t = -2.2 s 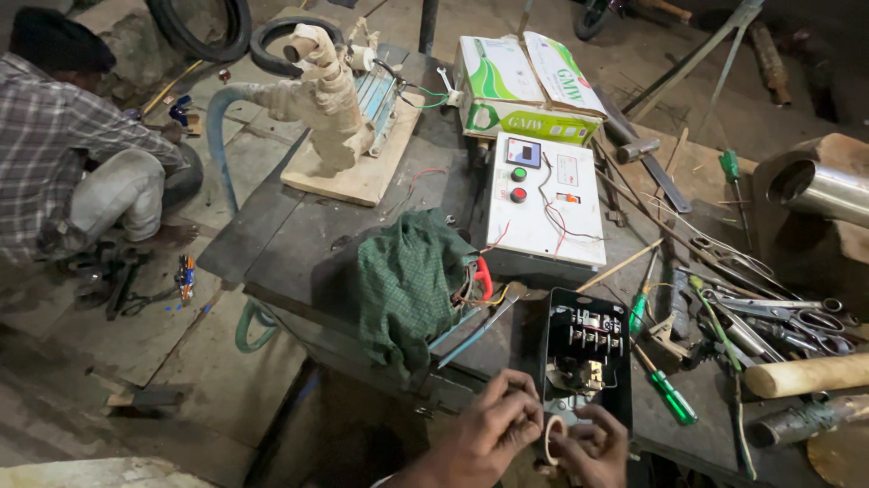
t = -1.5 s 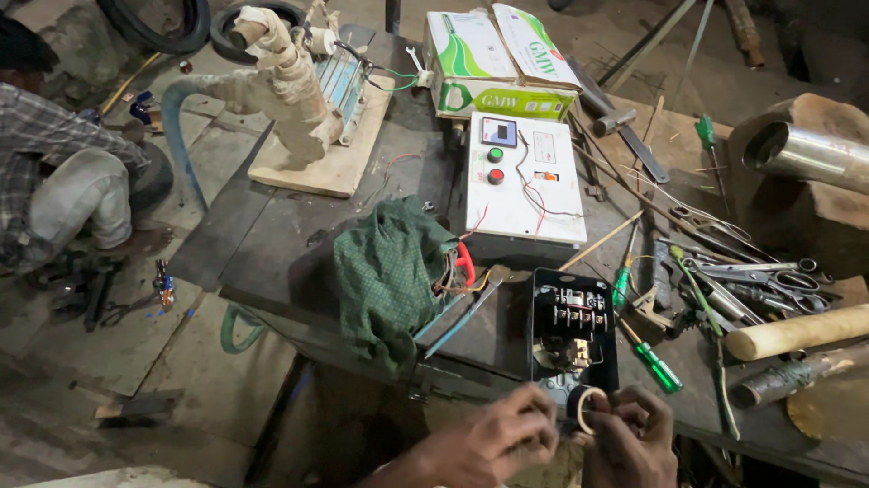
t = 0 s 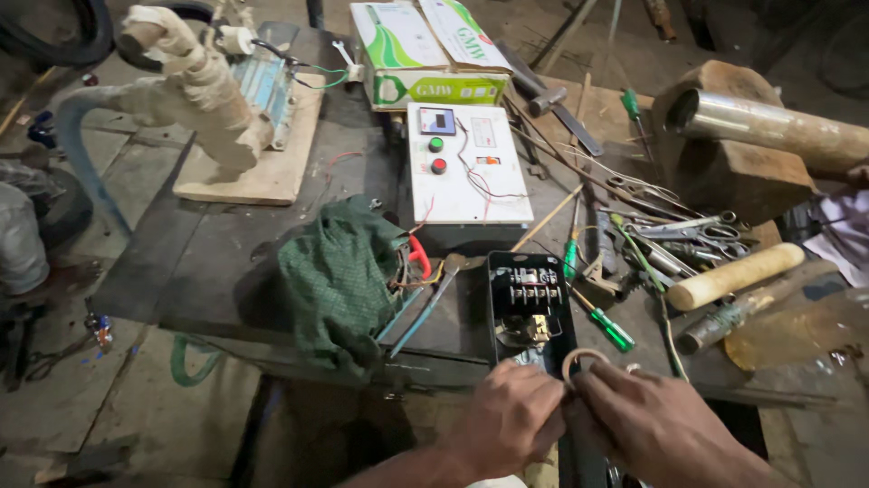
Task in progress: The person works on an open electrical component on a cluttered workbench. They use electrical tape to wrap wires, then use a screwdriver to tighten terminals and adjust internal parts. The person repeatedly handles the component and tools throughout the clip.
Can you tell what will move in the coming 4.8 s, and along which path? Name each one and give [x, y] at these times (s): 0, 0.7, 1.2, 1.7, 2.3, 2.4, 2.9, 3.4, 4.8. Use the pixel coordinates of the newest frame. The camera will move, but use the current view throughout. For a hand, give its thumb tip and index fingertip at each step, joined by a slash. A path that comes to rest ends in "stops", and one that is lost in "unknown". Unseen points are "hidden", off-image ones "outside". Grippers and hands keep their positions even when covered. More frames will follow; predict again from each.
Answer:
roll of electrical tape: [585, 369] [803, 352] [661, 337] stops
open black motor starter box: [530, 312] [530, 312] [530, 312] [530, 312] [530, 312] [530, 312] [537, 343] [520, 338] [513, 337]
strip of black tape: hidden hidden hidden [620, 421] [576, 379] [569, 379] [592, 341] [571, 329] [554, 301]
left hand: [562, 422]/[551, 410] [587, 453]/[575, 446] [575, 371]/[597, 376] [651, 424]/[644, 403] [533, 403]/[589, 377] [521, 394]/[580, 374] [568, 304]/[581, 293] [543, 309]/[544, 307] [538, 311]/[540, 308]
right hand: [593, 421]/[584, 389] [786, 370]/[797, 355] [653, 356]/[662, 336] [604, 430]/[609, 381] [584, 405]/[584, 394] [575, 403]/[578, 389] [607, 361]/[618, 349] [586, 340]/[598, 335] [547, 311]/[559, 293]

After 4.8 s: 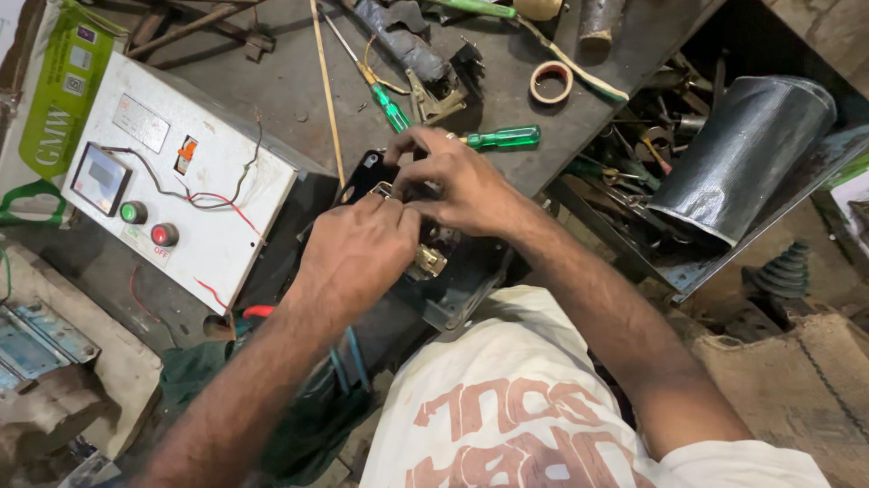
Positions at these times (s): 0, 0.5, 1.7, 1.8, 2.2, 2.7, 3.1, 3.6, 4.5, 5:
open black motor starter box: [424, 248] [415, 251] [407, 253] [405, 253] [408, 251] [410, 248] [401, 251] stops
strip of black tape: [405, 201] [411, 221] [416, 221] [414, 220] [417, 216] [411, 211] [413, 222] [419, 219] [408, 216] [418, 212]
left hand: [400, 236]/[399, 227] [401, 219]/[391, 232] [406, 221]/[404, 241] [403, 223]/[396, 245] [401, 226]/[400, 235] [402, 230]/[403, 220] [405, 223]/[405, 240] [401, 224]/[397, 226] [401, 216]/[399, 228] [404, 224]/[398, 221]
right hand: [412, 212]/[400, 185] [429, 240]/[426, 201] [437, 250]/[430, 208] [425, 258]/[429, 210] [435, 229]/[432, 207] [414, 217]/[406, 195] [429, 260]/[429, 205] [437, 220]/[435, 203] [425, 249]/[425, 208] [442, 216]/[429, 199]

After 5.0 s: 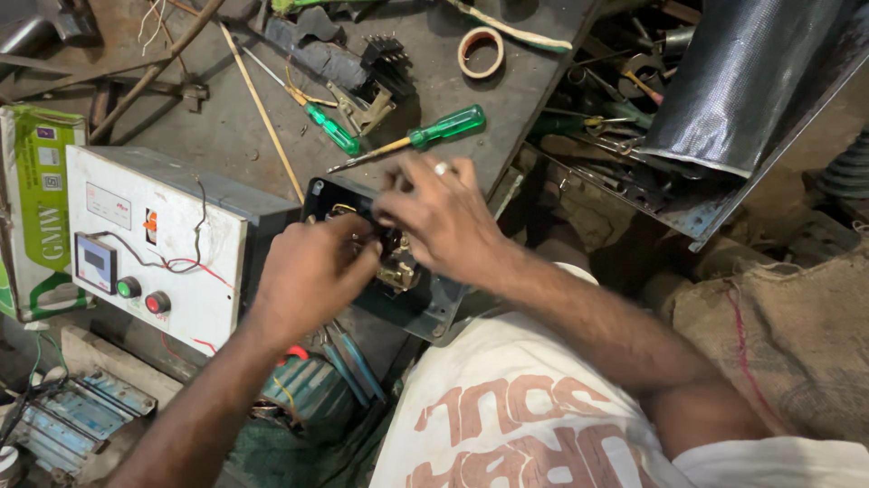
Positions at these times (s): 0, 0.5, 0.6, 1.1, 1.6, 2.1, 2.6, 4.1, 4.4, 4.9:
open black motor starter box: [386, 263] [387, 260] [388, 260] [386, 262] [387, 260] [388, 259] [388, 263] [402, 228] [412, 226] [400, 234]
left hand: [367, 243]/[364, 240] [356, 253]/[365, 236] [358, 251]/[357, 243] [366, 230]/[368, 246] [360, 244]/[362, 224] [368, 252]/[364, 242] [361, 224]/[359, 235] [332, 232]/[336, 215] [331, 230]/[341, 212] [325, 250]/[327, 236]
right hand: [404, 226]/[384, 213] [376, 223]/[370, 209] [386, 214]/[374, 196] [385, 250]/[379, 219] [381, 233]/[370, 222] [390, 212]/[385, 206] [395, 240]/[376, 226] [462, 156]/[400, 124] [570, 124]/[496, 116] [610, 74]/[540, 86]

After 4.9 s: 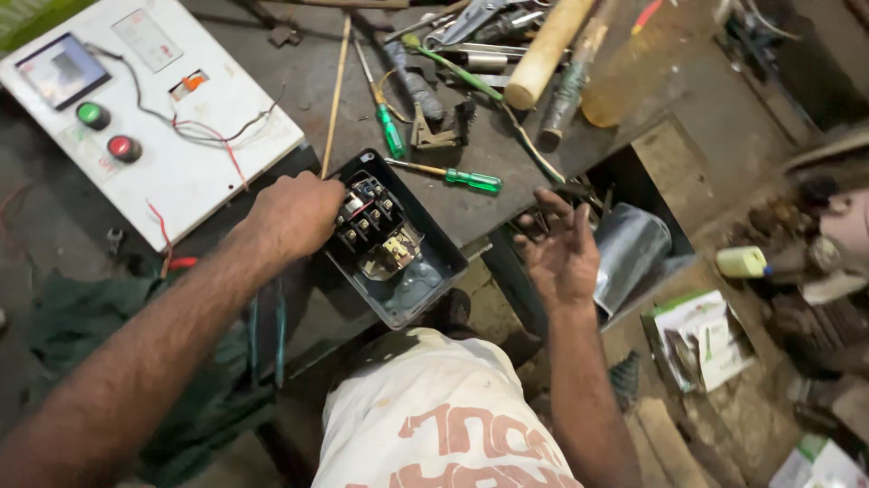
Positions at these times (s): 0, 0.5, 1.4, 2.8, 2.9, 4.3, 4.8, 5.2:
left hand: [320, 216]/[324, 207] [358, 227]/[347, 218] [408, 240]/[382, 241] [397, 250]/[393, 237] [399, 247]/[389, 240] [402, 255]/[388, 245] [402, 251]/[390, 245] [379, 256]/[369, 257]
right hand: [591, 209]/[549, 196] [577, 205]/[556, 205] [558, 228]/[543, 223] [523, 241]/[510, 241] [523, 242]/[509, 241] [456, 316]/[453, 273] [479, 308]/[475, 272] [490, 310]/[485, 274]

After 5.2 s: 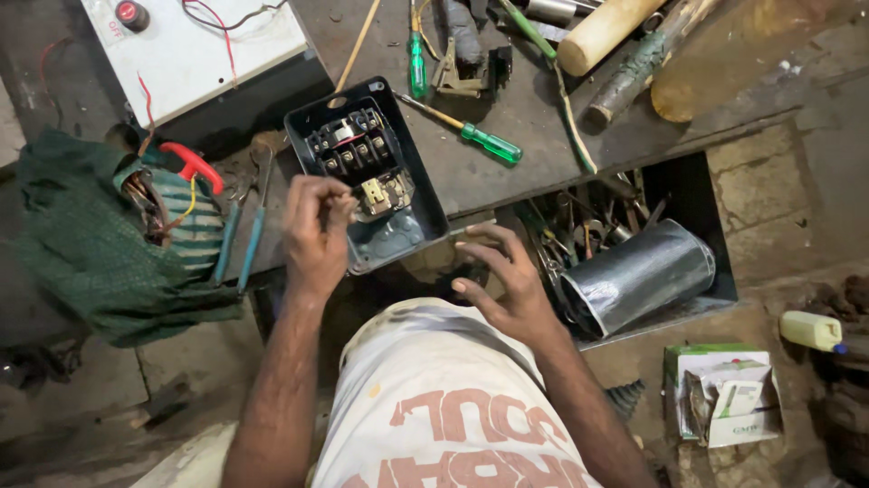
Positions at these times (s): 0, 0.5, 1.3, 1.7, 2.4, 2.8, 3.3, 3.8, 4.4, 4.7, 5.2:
open black motor starter box: [367, 174] [367, 174] [367, 174] [367, 174] [367, 174] [367, 174] [367, 174] [367, 174] [370, 209] [375, 193] [370, 205]
small metal screw: [353, 206] [400, 277] [383, 274] [389, 270] [208, 60] [195, 60] [167, 56] stops
left hand: [351, 195]/[344, 194] [388, 280]/[389, 275] [386, 277]/[387, 289] [382, 264]/[382, 277] [302, 246]/[319, 264] [275, 249]/[291, 264] [274, 245]/[290, 256] [319, 259]/[320, 252] [363, 299]/[300, 228] [381, 275]/[299, 202] [355, 287]/[298, 202]
right hand: [455, 286]/[461, 247] [424, 293]/[415, 265] [391, 283]/[381, 267] [394, 283]/[394, 263] [213, 61]/[218, 49] [201, 54]/[195, 49] [192, 55]/[177, 27] [437, 263]/[431, 227] [454, 266]/[464, 271] [469, 252]/[476, 262] [432, 299]/[453, 283]

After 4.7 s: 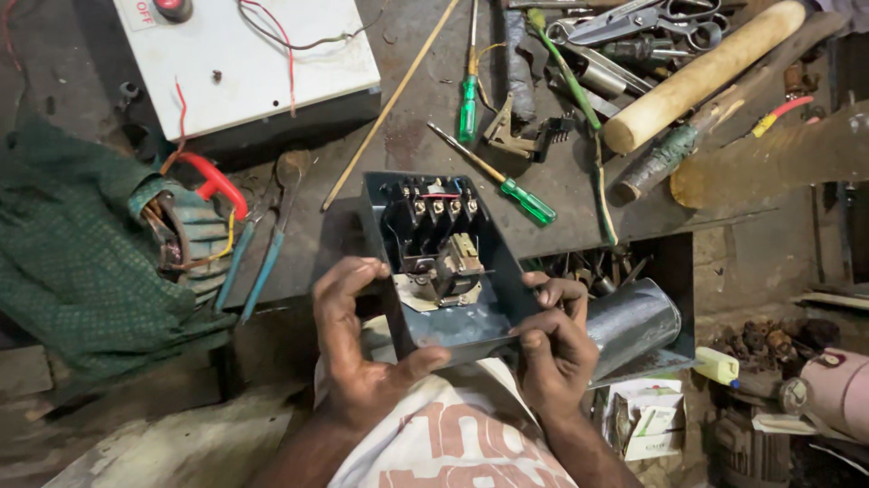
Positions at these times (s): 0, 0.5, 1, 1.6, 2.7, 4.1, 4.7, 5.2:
open black motor starter box: [441, 266] [424, 270] [415, 244] [419, 247] [430, 259] [441, 248] [441, 248] [440, 265]
green-handled screwdriver with yellowish shaft: [502, 183] [502, 183] [502, 183] [669, 254] [390, 180] hidden [431, 226] [422, 197]
left hand: [447, 359]/[364, 268] [410, 361]/[350, 257] [381, 287]/[369, 253] [350, 273]/[341, 253] [348, 267]/[335, 255] [507, 253]/[505, 200] [344, 267]/[363, 173] [318, 290]/[319, 231]
right hand: [521, 333]/[517, 334] [469, 366]/[486, 348] [501, 274]/[516, 254] [699, 279]/[713, 265] [505, 223]/[510, 264] [430, 216]/[451, 245] [561, 261]/[532, 279] [565, 249]/[547, 270]

